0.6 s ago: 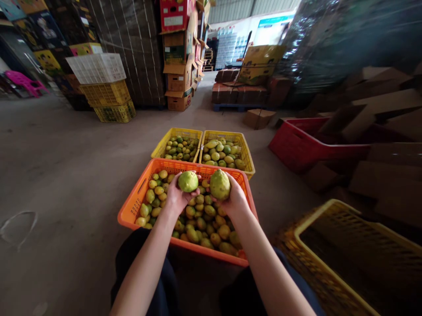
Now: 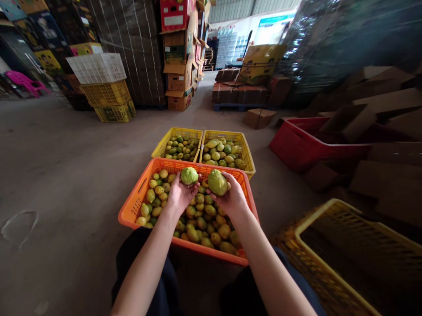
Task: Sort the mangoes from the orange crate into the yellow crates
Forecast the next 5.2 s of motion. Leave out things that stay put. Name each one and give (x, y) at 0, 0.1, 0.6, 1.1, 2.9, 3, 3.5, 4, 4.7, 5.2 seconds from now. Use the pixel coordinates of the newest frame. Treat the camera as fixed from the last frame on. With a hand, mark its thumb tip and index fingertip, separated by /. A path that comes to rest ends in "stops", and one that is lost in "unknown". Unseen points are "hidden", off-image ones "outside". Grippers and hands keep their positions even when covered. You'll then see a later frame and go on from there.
large green mango: (218, 183) (218, 183) (217, 184) (235, 183) hidden hidden hidden hidden hidden hidden
small yellow mango: hidden hidden hidden hidden hidden hidden hidden (188, 208) (159, 181) (140, 176)
right hand: (221, 173)/(214, 175) (220, 173)/(214, 175) (220, 173)/(214, 175) (238, 171)/(233, 172) (223, 192)/(220, 189) (224, 192)/(222, 188) (236, 185)/(235, 181) (253, 182)/(253, 179) (243, 199)/(244, 196) (199, 223)/(201, 225)

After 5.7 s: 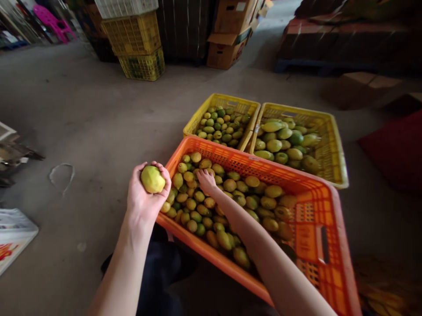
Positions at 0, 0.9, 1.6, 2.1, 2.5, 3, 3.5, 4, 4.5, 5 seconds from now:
small yellow mango: (152, 179) (236, 200) (303, 252) (287, 240) (285, 230) (284, 221) (295, 226) (327, 236) (334, 234) (315, 221)
large pale yellow mango: hidden outside (356, 274) (360, 278) (339, 255) (322, 250) (329, 248) (394, 255) (408, 258) (364, 238)
left hand: (150, 165)/(151, 164) (233, 178)/(240, 184) (292, 219)/(333, 236) (279, 205)/(312, 218) unknown
right hand: (200, 182)/(195, 177) outside/(408, 219) (311, 275)/(347, 240) (312, 275)/(360, 242) (355, 240)/(322, 226) (335, 224)/(310, 232) (341, 225)/(312, 228) (369, 268)/(397, 226) outside/(390, 229) (416, 261)/(368, 229)

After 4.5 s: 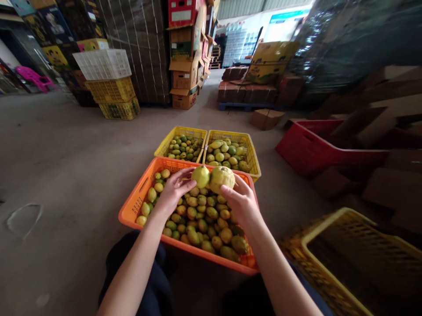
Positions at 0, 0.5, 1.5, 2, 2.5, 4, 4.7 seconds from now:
large pale yellow mango: (222, 180) (216, 180) (216, 185) (219, 184) (216, 183) (212, 186) (216, 187)
left hand: (196, 182)/(194, 170) (195, 179)/(195, 171) (193, 175)/(195, 174) (200, 181)/(200, 174) (191, 175)/(192, 174) (196, 177)/(195, 175) (200, 180)/(196, 178)
right hand: (222, 184)/(222, 173) (225, 180)/(219, 176) (221, 180)/(215, 178) (218, 180)/(213, 179) (225, 179)/(218, 178) (222, 179)/(213, 180) (220, 178)/(210, 180)

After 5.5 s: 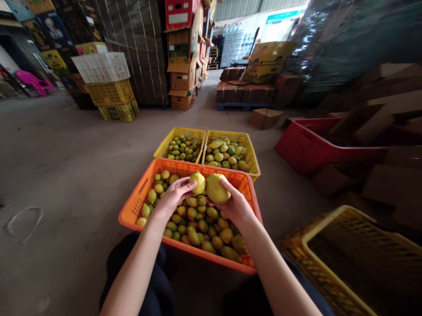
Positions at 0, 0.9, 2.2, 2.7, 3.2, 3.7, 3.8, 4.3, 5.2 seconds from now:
left hand: (198, 181)/(201, 179) (198, 184)/(201, 179) (199, 195)/(197, 173) (198, 197)/(197, 175) (199, 196)/(197, 175) (190, 178)/(202, 186) stops
right hand: (219, 179)/(211, 182) (218, 179)/(212, 182) (213, 196)/(218, 177) (213, 202)/(220, 178) (214, 202)/(220, 178) (224, 178)/(203, 188) (224, 178)/(203, 190) (224, 179)/(205, 192) (224, 178)/(206, 192)

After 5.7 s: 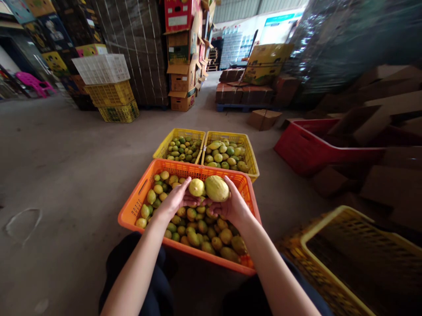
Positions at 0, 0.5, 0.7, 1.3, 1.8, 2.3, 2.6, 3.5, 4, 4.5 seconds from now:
left hand: (190, 178)/(201, 187) (190, 178)/(201, 187) (190, 178)/(201, 186) (190, 178)/(201, 187) (191, 178)/(201, 187) (191, 177)/(201, 187) (191, 177)/(201, 186) (203, 192)/(195, 175) stops
right hand: (223, 178)/(205, 192) (222, 178)/(205, 192) (222, 178)/(205, 192) (222, 179)/(206, 193) (222, 179)/(206, 193) (223, 178)/(206, 193) (222, 178)/(205, 192) (209, 194)/(222, 176) stops

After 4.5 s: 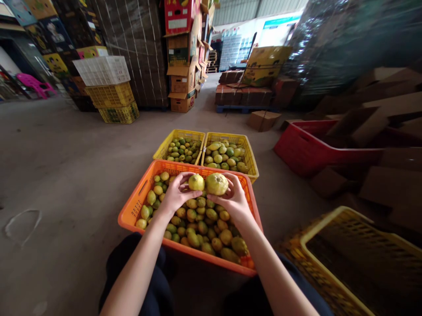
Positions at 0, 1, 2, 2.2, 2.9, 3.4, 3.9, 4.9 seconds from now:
small yellow mango: (196, 183) (196, 183) (195, 178) (195, 179) (198, 183) (195, 184) (198, 210) hidden
large pale yellow mango: (217, 184) (216, 184) (218, 181) (217, 180) (218, 183) (215, 184) (229, 192) (208, 262)
left hand: (203, 193)/(195, 176) (203, 193)/(195, 176) (189, 179)/(190, 175) (188, 178)/(189, 173) (192, 179)/(195, 178) (189, 177)/(193, 178) (208, 221)/(206, 216) (175, 189)/(179, 188)
right hand: (208, 195)/(221, 176) (208, 195)/(221, 177) (222, 187)/(220, 175) (224, 185)/(220, 176) (223, 181)/(215, 177) (225, 182)/(221, 179) (233, 177)/(224, 184) (199, 241)/(200, 253)

